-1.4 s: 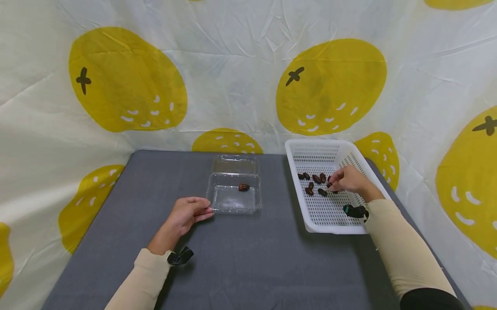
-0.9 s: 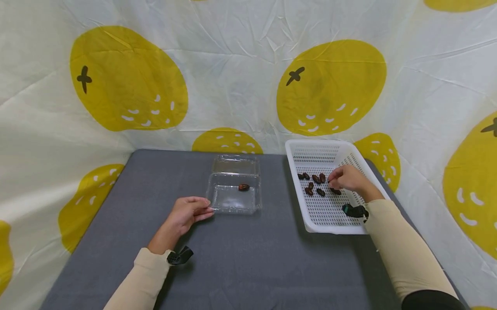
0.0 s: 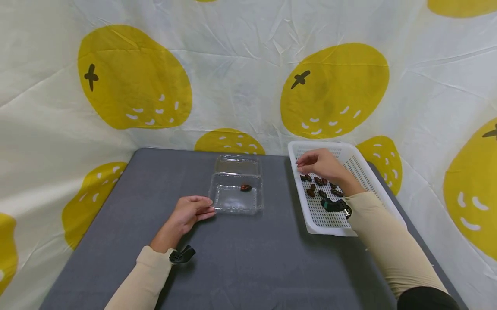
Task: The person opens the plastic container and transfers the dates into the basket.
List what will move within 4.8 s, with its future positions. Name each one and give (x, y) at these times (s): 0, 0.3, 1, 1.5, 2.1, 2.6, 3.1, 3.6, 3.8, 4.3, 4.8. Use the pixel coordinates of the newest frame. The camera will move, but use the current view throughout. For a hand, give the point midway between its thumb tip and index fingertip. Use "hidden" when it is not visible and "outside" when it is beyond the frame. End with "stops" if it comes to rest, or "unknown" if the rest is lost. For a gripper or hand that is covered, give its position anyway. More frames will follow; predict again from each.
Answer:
reddish-brown date: (245, 188) (245, 188) (245, 188) (244, 189) (241, 190) (242, 184) (260, 173) (283, 172) (291, 172) (306, 171) (318, 176)
right hand: (303, 168) (291, 169) (250, 185) (250, 190) (248, 192) (247, 185) (265, 176) (289, 175) (298, 175) (312, 175) (325, 177)

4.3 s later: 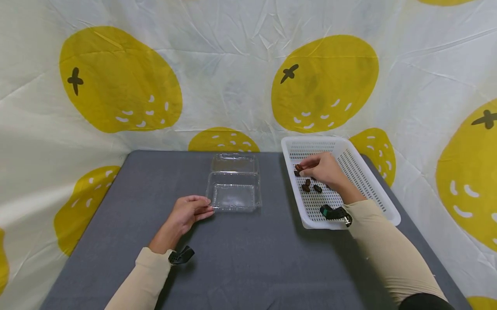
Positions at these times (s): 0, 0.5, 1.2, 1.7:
reddish-brown date: (299, 167) (312, 171) (320, 174) (325, 179)
right hand: (305, 170) (318, 172) (328, 175) (332, 181)

